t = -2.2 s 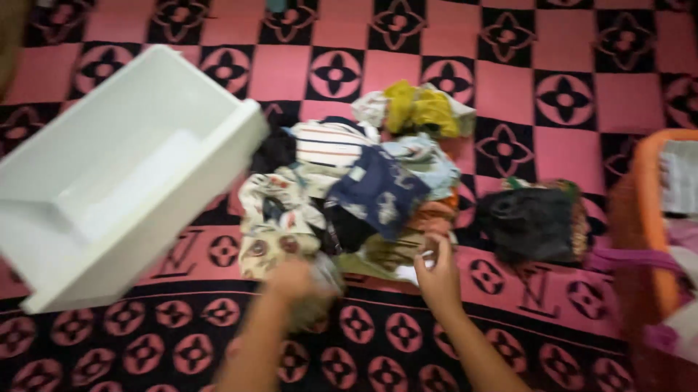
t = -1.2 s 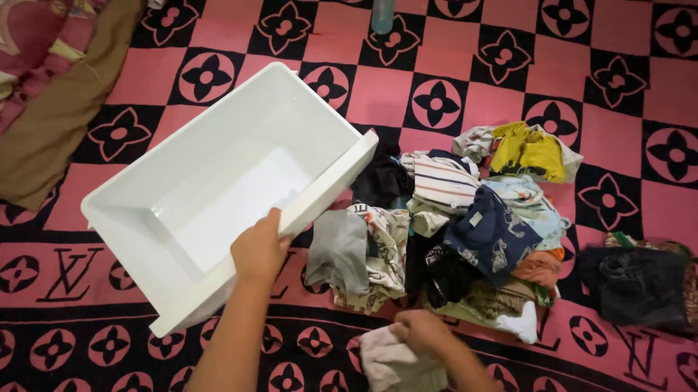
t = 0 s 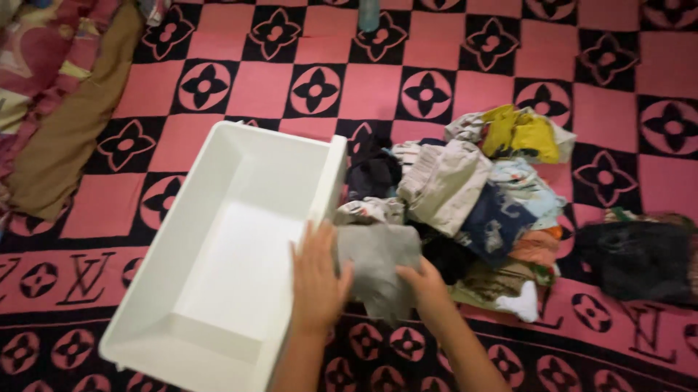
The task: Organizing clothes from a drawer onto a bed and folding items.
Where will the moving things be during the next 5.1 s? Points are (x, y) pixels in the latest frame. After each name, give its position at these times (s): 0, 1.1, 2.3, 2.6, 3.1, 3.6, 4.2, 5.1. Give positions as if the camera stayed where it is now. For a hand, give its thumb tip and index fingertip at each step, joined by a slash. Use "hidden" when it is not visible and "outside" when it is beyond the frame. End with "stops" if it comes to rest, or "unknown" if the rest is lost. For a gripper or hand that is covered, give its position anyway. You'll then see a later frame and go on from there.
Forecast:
folded grey garment: (378, 267) (628, 223) (654, 227) stops
navy printed garment: (496, 223) (496, 223) (496, 223) (496, 223) (496, 223) (496, 223) (437, 185) (385, 152)
brown shorts: (504, 280) (504, 280) (504, 280) (504, 280) (504, 280) hidden hidden (395, 226)
cream patterned garment: (371, 211) (371, 211) (371, 211) (391, 247) (428, 279) (412, 334) hidden hidden
olive printed garment: hidden hidden (431, 317) (423, 289) (450, 321) (455, 342) (441, 310) (306, 254)
dark charcoal garment: (373, 171) (373, 171) (373, 171) (373, 171) (373, 171) (373, 171) (440, 172) (350, 149)
black garment: (445, 256) (445, 256) (445, 256) (445, 256) hidden hidden hidden (340, 216)
plain white garment: hidden hidden hidden (401, 225) (417, 229) (529, 339) (404, 251) (305, 214)
light blue printed garment: (526, 187) (526, 187) (526, 187) (526, 187) (526, 187) (526, 187) (526, 187) (423, 136)
left hand: (349, 261)/(322, 228) (581, 256)/(548, 205) (420, 350)/(409, 339) (402, 303)/(406, 286) (422, 334)/(425, 318) (369, 259)/(373, 259) (386, 197)/(385, 171) (339, 217)/(332, 201)
right hand: (400, 269)/(395, 256) (650, 238)/(690, 223) (413, 256)/(407, 218) (412, 264)/(419, 211) (454, 243)/(464, 239) (558, 318)/(558, 311) (471, 196)/(471, 206) (400, 201)/(413, 182)

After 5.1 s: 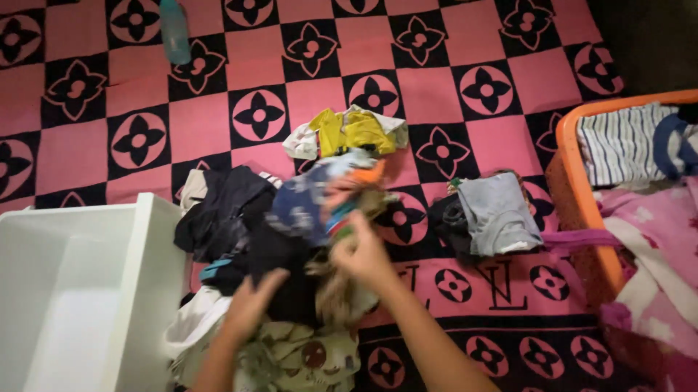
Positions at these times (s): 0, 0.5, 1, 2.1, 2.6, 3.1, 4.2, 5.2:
light beige shorts: (193, 191) (193, 191) (193, 191) (193, 191) (193, 191) (193, 191) (253, 153) (170, 180)
white Spider-Man print shirt: (302, 142) (302, 142) (302, 142) (492, 256) (498, 236) (442, 252) (493, 262) (454, 283)
yellow shirt: (351, 132) (351, 132) (387, 124) (550, 368) hidden (353, 297) outside outside
navy printed garment: (305, 205) (346, 192) (376, 216) (410, 324) outside stops
brown shorts: (340, 285) (419, 325) stops
dark charcoal garment: (227, 212) (227, 212) (227, 212) (227, 212) (227, 212) (227, 212) (323, 169) (189, 223)
black garment: (281, 272) (306, 299) (306, 299) (342, 305) outside stops
plain white garment: (196, 324) (196, 324) (196, 324) (196, 324) (196, 324) (196, 324) (245, 199) hidden
light blue printed garment: (347, 169) (371, 186) stops
left hand: (276, 285)/(265, 263) (347, 249)/(317, 199) (352, 265)/(370, 227) (395, 346)/(403, 304) (307, 313)/(311, 292) (317, 221)/(266, 210) (291, 238)/(304, 211) (339, 306)/(305, 261)
right hand: (339, 253)/(348, 226) (426, 215)/(424, 207) (398, 173)/(424, 130) (507, 257)/(510, 241) (555, 234)/(513, 206) (518, 243)/(502, 247) (563, 243)/(587, 233) (482, 276)/(467, 259)

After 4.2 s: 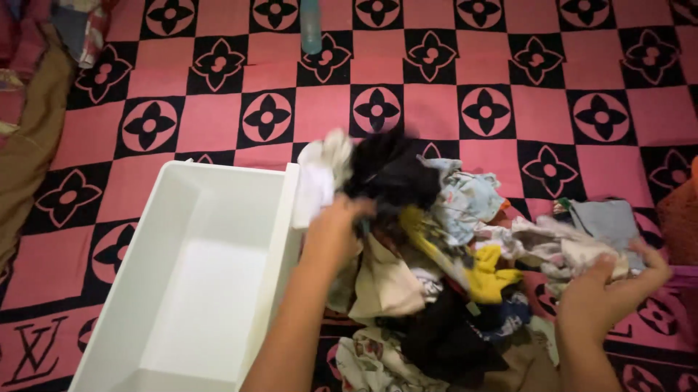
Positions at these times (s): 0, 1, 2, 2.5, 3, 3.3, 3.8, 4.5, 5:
light beige shorts: (330, 155) (249, 172) (249, 172) (249, 172) hidden hidden hidden hidden hidden
white Spider-Man print shirt: (556, 248) (506, 283) (494, 316) hidden hidden hidden hidden hidden hidden
dark charcoal garment: (390, 174) (287, 200) (287, 200) (287, 200) (287, 200) (287, 200) hidden hidden hidden
left hand: (357, 229)/(371, 206) (398, 290)/(374, 246) (397, 358)/(407, 348) outside unknown
right hand: (606, 263)/(631, 255) (521, 292)/(506, 276) (504, 310)/(500, 294) outside unknown

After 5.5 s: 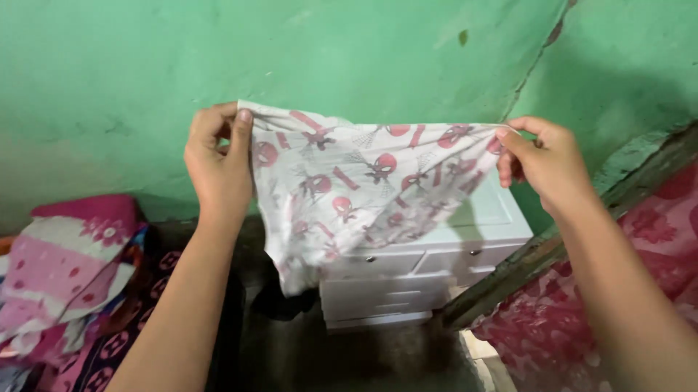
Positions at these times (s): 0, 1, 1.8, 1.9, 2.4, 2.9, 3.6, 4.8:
white Spider-Man print shirt: (365, 185) (411, 179) (410, 131) (412, 111) (475, 133) (469, 95) (441, 75) (418, 181)
left hand: (249, 114)/(252, 113) (398, 236)/(408, 196) (352, 114)/(354, 125) (357, 79)/(361, 86) (384, 119)/(391, 132) (367, 40)/(369, 63) (367, 40)/(369, 44) (366, 195)/(351, 191)
right hand: (499, 133)/(492, 145) (462, 183)/(466, 168) (492, 131)/(492, 120) (501, 111)/(502, 99) (564, 58)/(559, 60) (576, 42)/(571, 46) (537, 52)/(527, 58) (478, 191)/(480, 176)

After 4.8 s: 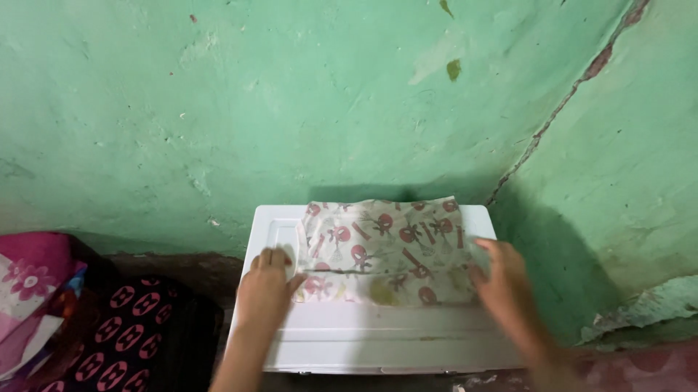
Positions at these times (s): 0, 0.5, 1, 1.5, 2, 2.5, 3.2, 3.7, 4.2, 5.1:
white Spider-Man print shirt: (384, 253) (384, 254) (388, 253) (386, 259) (387, 270) (379, 273) (366, 265) (369, 260) (429, 264) (478, 258)
left hand: (308, 275)/(289, 266) (338, 275)/(329, 239) (312, 225)/(303, 203) (328, 211)/(320, 213) (283, 272)/(290, 274) (317, 260)/(328, 230) (304, 229)/(297, 226) (316, 203)/(325, 206) (441, 235)/(445, 215) (445, 253)/(429, 218)
right hand: (469, 269)/(474, 247) (424, 288)/(429, 251) (455, 227)/(464, 198) (452, 211)/(452, 211) (485, 274)/(472, 254) (408, 281)/(419, 242) (277, 308)/(303, 261) (330, 273)/(332, 255) (473, 287)/(481, 262) (456, 256)/(474, 237)

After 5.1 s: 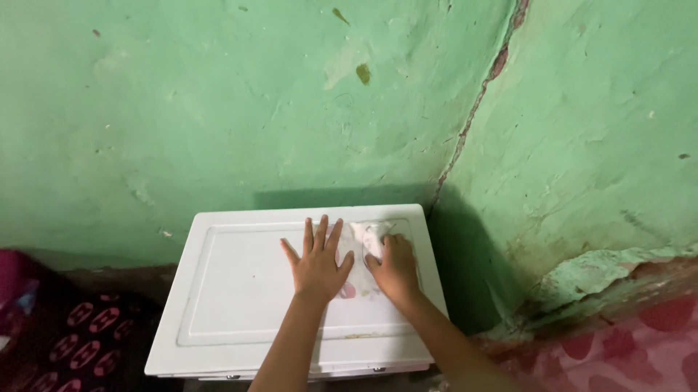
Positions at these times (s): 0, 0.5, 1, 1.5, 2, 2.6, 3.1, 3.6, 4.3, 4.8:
white Spider-Man print shirt: (362, 256) (391, 227) (391, 227) (399, 222) (399, 222) hidden hidden hidden hidden hidden
left hand: (351, 255)/(338, 221) (411, 284)/(398, 249) (387, 256)/(371, 222) (327, 231)/(316, 196) (124, 282)/(84, 235) outside outside outside outside outside
right hand: (368, 258)/(387, 239) (402, 207)/(391, 193) (380, 231)/(386, 203) (335, 229)/(330, 192) (149, 283)/(112, 239) outside outside outside outside outside

